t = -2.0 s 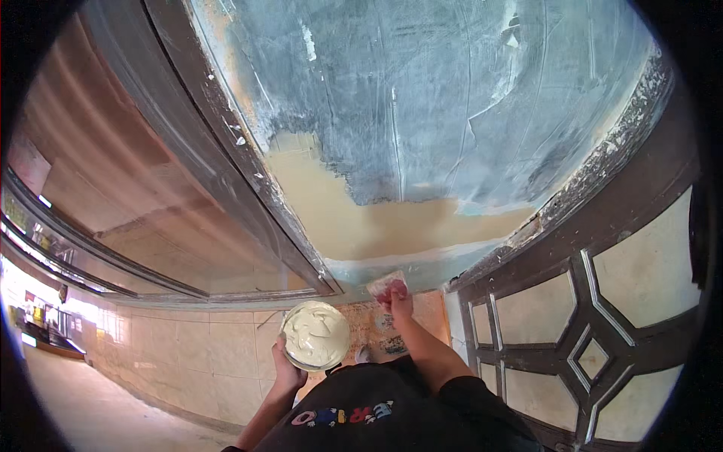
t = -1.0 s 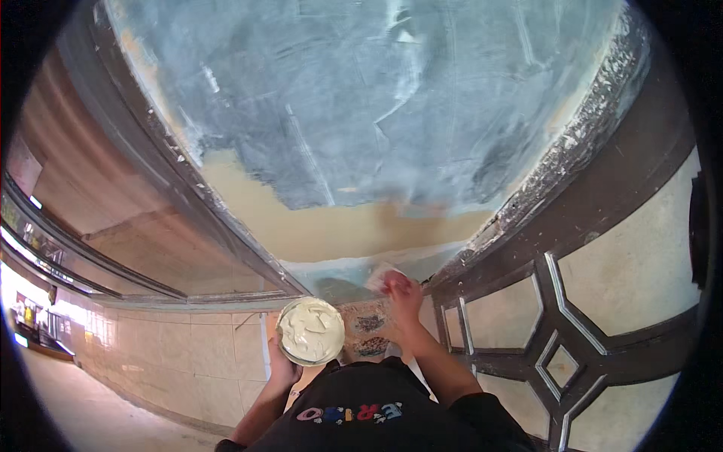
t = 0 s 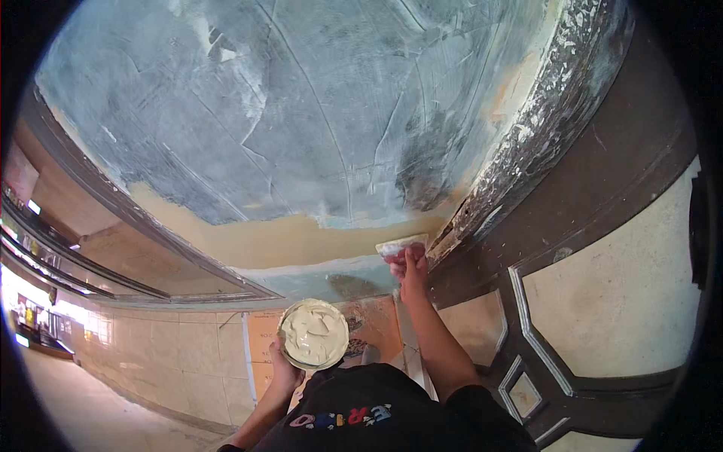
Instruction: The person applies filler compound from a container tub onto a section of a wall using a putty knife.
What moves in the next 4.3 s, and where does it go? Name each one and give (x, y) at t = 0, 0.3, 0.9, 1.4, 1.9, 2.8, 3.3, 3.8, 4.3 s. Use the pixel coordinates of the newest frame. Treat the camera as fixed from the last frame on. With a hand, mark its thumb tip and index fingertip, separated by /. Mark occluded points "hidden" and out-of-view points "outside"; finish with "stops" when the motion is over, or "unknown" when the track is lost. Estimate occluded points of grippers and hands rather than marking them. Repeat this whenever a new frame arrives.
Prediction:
round tub of filler compound: (313, 334) (316, 338) (328, 332) (323, 334) (321, 325) (315, 328) (327, 327) (313, 334) (269, 346)
red putty knife: (403, 250) (409, 268) (382, 264) (366, 250) (379, 256) (407, 245) (387, 282) (339, 273) (328, 284)
left hand: (275, 335)/(298, 323) (277, 341)/(299, 328) (290, 334)/(311, 320) (285, 336)/(307, 323) (282, 321)/(306, 312) (279, 326)/(301, 315) (288, 327)/(311, 316) (276, 337)/(297, 324) (232, 350)/(254, 336)
right hand: (409, 250)/(409, 250) (413, 268)/(411, 269) (390, 264)/(388, 262) (377, 249)/(375, 250) (389, 252)/(384, 252) (418, 245)/(413, 247) (393, 280)/(394, 284) (347, 280)/(347, 279) (329, 290)/(333, 287)

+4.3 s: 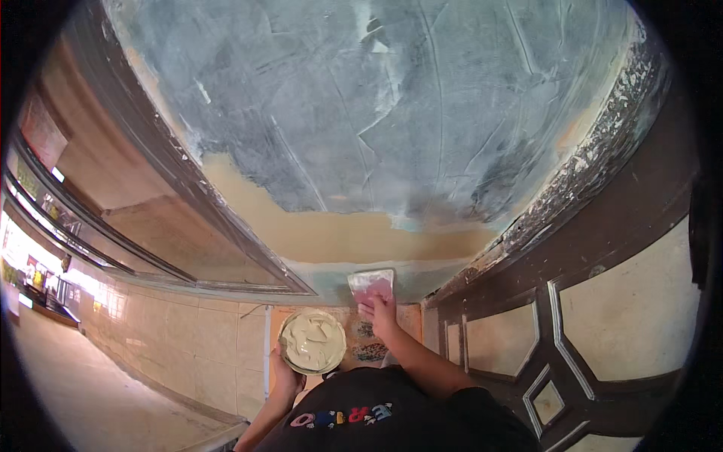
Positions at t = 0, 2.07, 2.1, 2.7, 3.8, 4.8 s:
round tub of filler compound: (312, 341) (299, 327) (302, 326) (343, 326) (357, 326) (319, 310)
red putty knife: (372, 286) (373, 304) (373, 305) (420, 317) (395, 288) (395, 282)
left hand: (274, 342)/(295, 330) (260, 323)/(287, 313) (262, 323)/(291, 313) (297, 327)/(325, 312) (308, 324)/(338, 312) (274, 325)/(300, 298)
right hand: (373, 291)/(376, 289) (384, 301)/(383, 298) (387, 300)/(384, 297) (409, 310)/(398, 320) (396, 296)/(391, 295) (421, 305)/(414, 299)

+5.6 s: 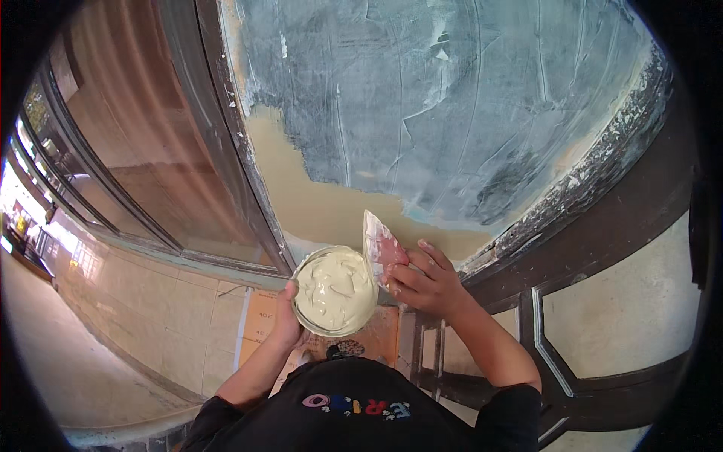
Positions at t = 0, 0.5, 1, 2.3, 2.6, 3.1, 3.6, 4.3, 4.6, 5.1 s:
round tub of filler compound: (334, 292) (342, 297) (349, 301) (341, 296) (341, 300) (338, 302) (343, 302) (343, 304) (343, 308) (346, 311)
red putty knife: (382, 247) (377, 249) (357, 275) (411, 287) (429, 290) (459, 253) (436, 271) (457, 248) (433, 271) (451, 254)
left hand: (288, 278)/(318, 270) (299, 275)/(331, 275) (306, 281)/(337, 277) (297, 282)/(328, 277) (298, 286)/(329, 280) (298, 288)/(327, 279) (304, 288)/(330, 283) (308, 293)/(332, 286) (307, 296)/(329, 289) (310, 300)/(334, 293)
right hand: (398, 279)/(399, 283) (397, 279)/(392, 282) (377, 266)/(375, 254) (421, 292)/(424, 291) (439, 290)/(436, 289) (473, 255)/(462, 253) (450, 269)/(440, 270) (472, 248)/(462, 248) (447, 268)/(439, 270) (465, 257)/(457, 255)

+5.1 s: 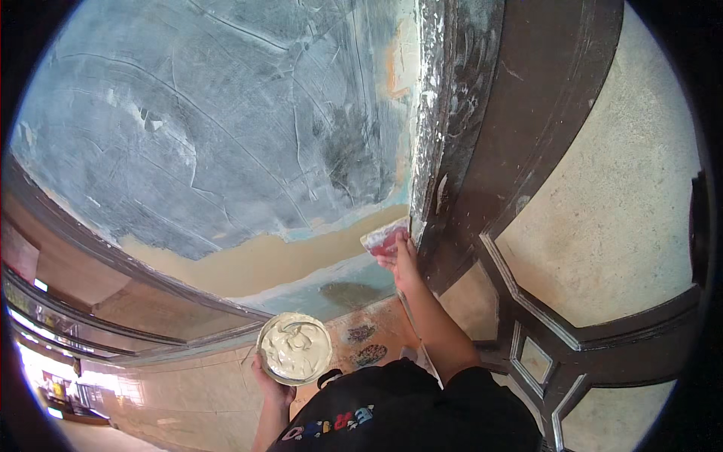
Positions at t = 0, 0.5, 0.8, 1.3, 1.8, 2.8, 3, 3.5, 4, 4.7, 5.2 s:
round tub of filler compound: (294, 348) (292, 353) (293, 353) (294, 354) (296, 355) (293, 364) (293, 362) (290, 361) (287, 348) stops
red putty knife: (385, 237) (384, 273) (385, 253) (383, 272) (373, 245) (371, 271) (364, 263) (378, 293) (357, 295) (334, 305) (334, 313)
right hand: (399, 234)/(394, 234) (394, 267)/(388, 271) (401, 244)/(391, 247) (392, 270)/(389, 275) (382, 246)/(378, 246) (381, 264)/(377, 265) (375, 258)/(370, 260) (385, 296)/(386, 294) (364, 284)/(362, 277) (335, 277)/(313, 288) (327, 292)/(328, 290)

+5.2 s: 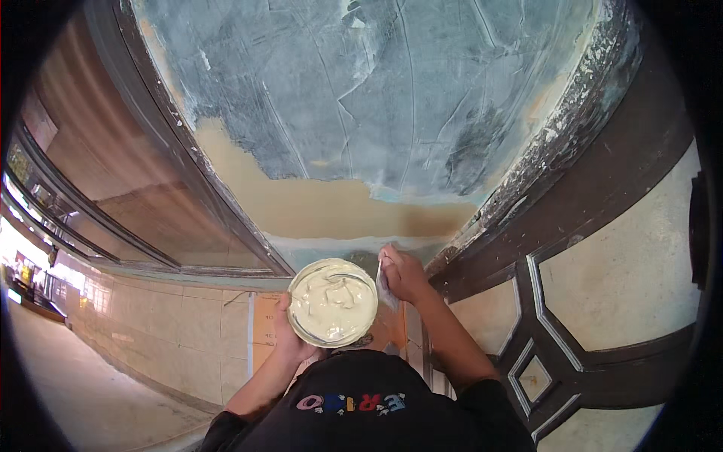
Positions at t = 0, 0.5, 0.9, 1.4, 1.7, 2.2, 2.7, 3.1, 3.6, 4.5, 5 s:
round tub of filler compound: (332, 303) (318, 288) (313, 285) (306, 281) (307, 287) (322, 299) (321, 306) (334, 317) (332, 319) (336, 311) (331, 308)
red putty knife: (385, 280) (389, 234) (376, 232) (352, 236) (350, 243) (357, 237) (350, 251) (335, 259) (358, 271) (353, 279) (347, 261)
left hand: (284, 292)/(322, 282) (265, 296)/(297, 276) unknown
right hand: (388, 258)/(386, 257) (404, 247)/(412, 237) (387, 277)/(387, 270) (381, 279)/(378, 278) (384, 290)/(377, 287) (391, 282)/(388, 285) (387, 299)/(380, 291) (367, 300)/(364, 298) (370, 266)/(380, 252) (354, 258)/(360, 242) (353, 241)/(361, 223)

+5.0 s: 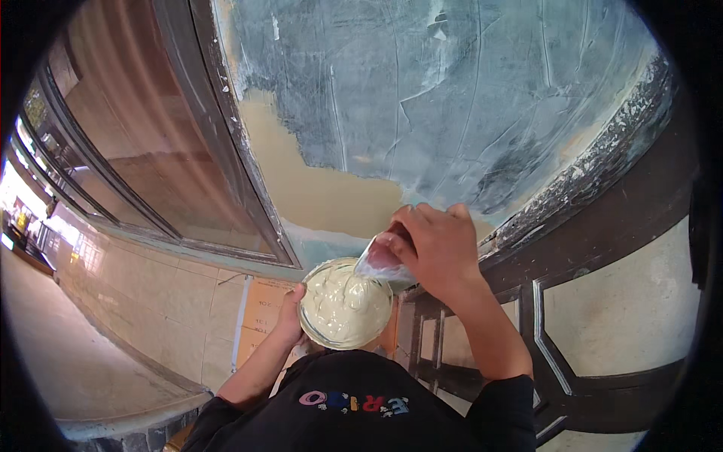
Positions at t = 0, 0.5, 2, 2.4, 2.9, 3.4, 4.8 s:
round tub of filler compound: (346, 304) (354, 303) (336, 298) (332, 303) (322, 303) (327, 301) (337, 300)
red putty knife: (382, 260) (372, 263) (401, 271) (403, 286) (416, 233) (422, 228) (415, 255)
left hand: (299, 283)/(327, 283) (313, 279)/(338, 279) (295, 282)/(321, 280) (289, 287)/(316, 287) (282, 288)/(306, 287) (288, 286)/(312, 282) (298, 282)/(321, 281)
right hand: (392, 241)/(402, 225) (374, 258)/(387, 245) (415, 266)/(422, 257) (418, 287)/(411, 285) (430, 238)/(423, 234) (440, 231)/(429, 229) (431, 255)/(420, 255)

